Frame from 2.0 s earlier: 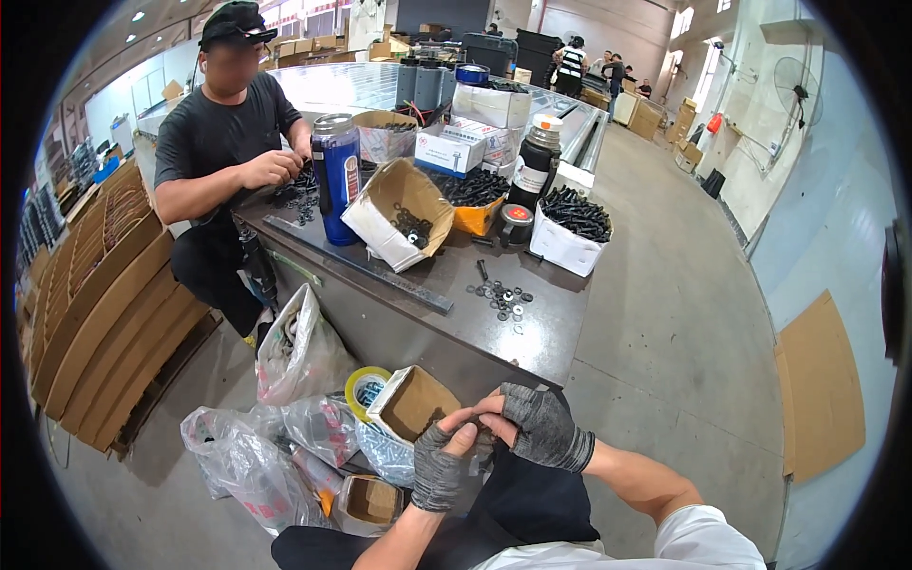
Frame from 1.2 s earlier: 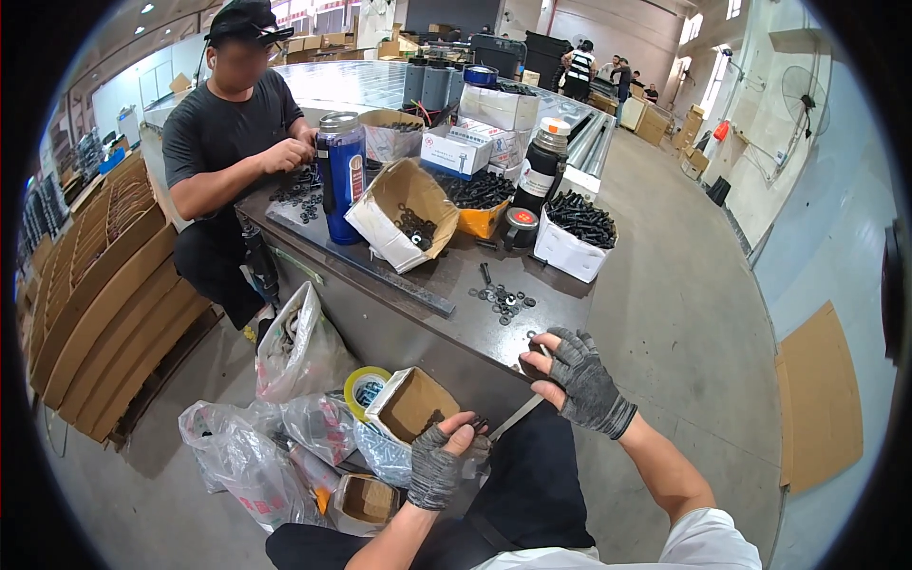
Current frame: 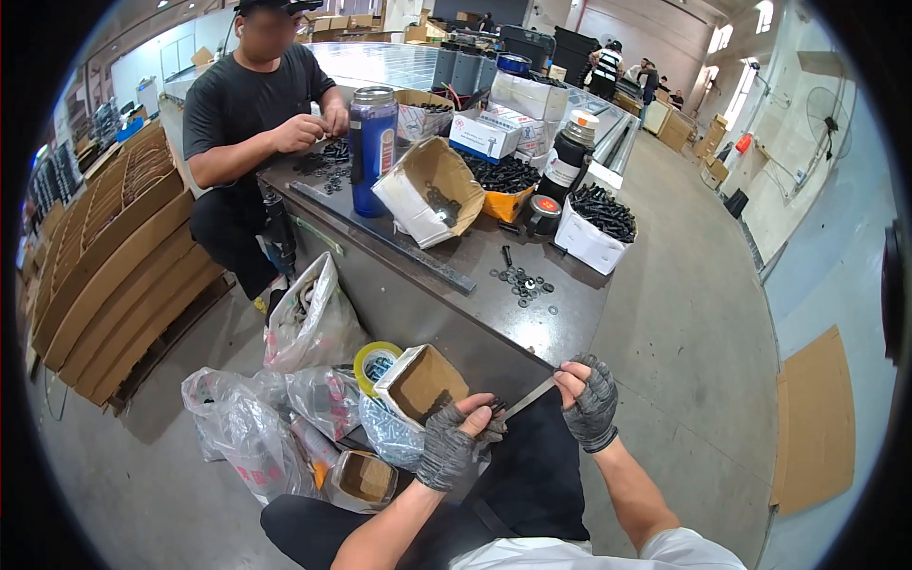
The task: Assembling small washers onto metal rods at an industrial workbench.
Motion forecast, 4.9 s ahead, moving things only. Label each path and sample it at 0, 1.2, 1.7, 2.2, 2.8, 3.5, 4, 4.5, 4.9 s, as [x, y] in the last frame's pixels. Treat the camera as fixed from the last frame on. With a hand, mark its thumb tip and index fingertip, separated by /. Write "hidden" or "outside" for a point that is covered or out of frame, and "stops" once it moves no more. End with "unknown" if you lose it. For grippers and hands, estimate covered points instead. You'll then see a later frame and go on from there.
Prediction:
black bolt with washers: [494, 410] [485, 402] [493, 402] [494, 416] [495, 431] [470, 446] hidden hidden hidden
left hand: [486, 409]/[493, 397] [476, 407]/[482, 394] [488, 412]/[493, 402] [484, 412]/[489, 403] [500, 434]/[499, 419] [467, 459]/[467, 450] [418, 445]/[429, 448] stops
right hand: [558, 379]/[560, 374] [499, 399]/[501, 395] [504, 396]/[496, 392] [497, 399]/[494, 392] [507, 428]/[502, 419] [486, 443]/[480, 434] [429, 428]/[418, 413] [435, 431]/[419, 425] [432, 433]/[419, 422]

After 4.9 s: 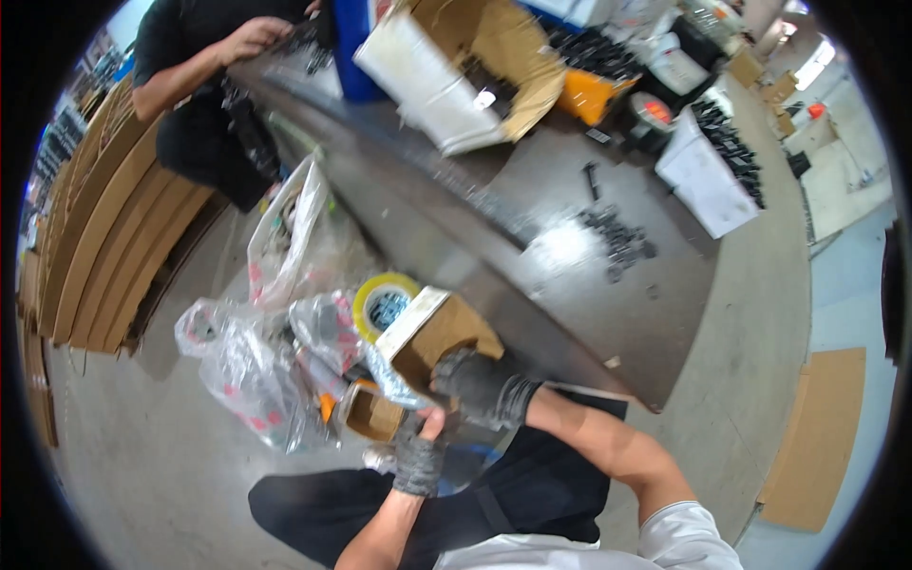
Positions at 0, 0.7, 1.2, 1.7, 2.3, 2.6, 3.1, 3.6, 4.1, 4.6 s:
black bolt: [591, 180] hidden hidden [623, 274] [513, 436] [513, 450] [506, 437] [490, 427] stops
left hand: [437, 412]/[441, 414] [424, 422]/[436, 436] [448, 439]/[455, 452] [496, 436]/[492, 398] [497, 442]/[496, 427] [508, 452]/[510, 439] [502, 442]/[502, 424] [478, 430]/[482, 416] [482, 432]/[485, 419] [485, 438]/[490, 422]
right hand: [450, 400]/[436, 384] [585, 184]/[599, 175] [584, 146]/[582, 132] [624, 300]/[597, 248] [523, 450]/[520, 418] [515, 458]/[513, 435] [518, 449]/[521, 442] [647, 306]/[639, 282] [648, 284]/[643, 257] [615, 261]/[616, 238]

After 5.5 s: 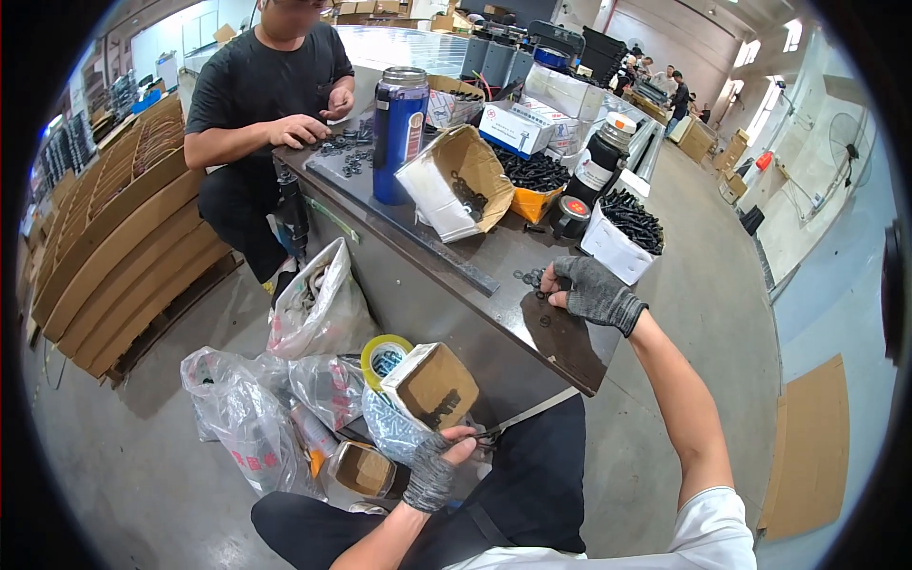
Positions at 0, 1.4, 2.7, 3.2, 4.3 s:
small bunch of black washers: [546, 292] [488, 430] [474, 437] stops
right hand: [556, 300]/[552, 288] [491, 421]/[486, 416] [529, 390]/[539, 360] [555, 375]/[560, 355] [493, 431]/[489, 425]

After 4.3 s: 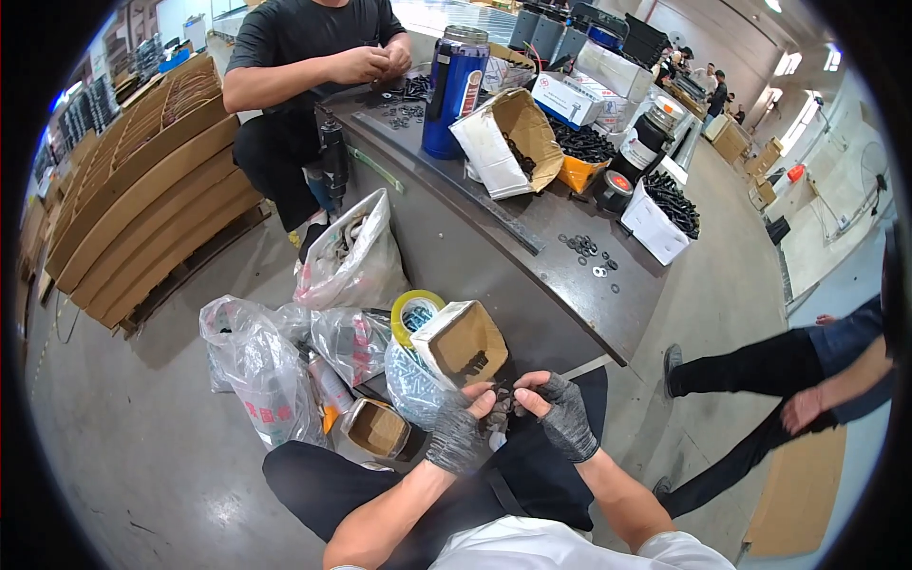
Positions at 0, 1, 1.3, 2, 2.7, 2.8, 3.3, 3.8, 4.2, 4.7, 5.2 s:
black bolt: [504, 395] [507, 392] [509, 404] [462, 364] hidden hidden hidden hidden hidden hidden hidden
black bolt: hidden hidden hidden hidden hidden hidden hidden hidden [540, 195] [577, 200] [486, 388]
left hand: [490, 394]/[495, 387] [498, 397]/[501, 391] [502, 410]/[505, 401] [466, 403]/[464, 401] [476, 405]/[483, 399] [481, 412]/[487, 406] [495, 421]/[501, 418] [497, 422]/[504, 420] [499, 421]/[507, 420] [503, 415]/[511, 413] [480, 395]/[487, 385]
right hand: [521, 394]/[518, 388] [514, 381]/[508, 379] [517, 405]/[516, 395] [469, 378]/[462, 367] [522, 383]/[507, 370] [558, 369]/[547, 353] [553, 210]/[545, 192] [532, 205]/[538, 184] [546, 208]/[546, 202] [579, 210]/[578, 204] [498, 408]/[496, 395]

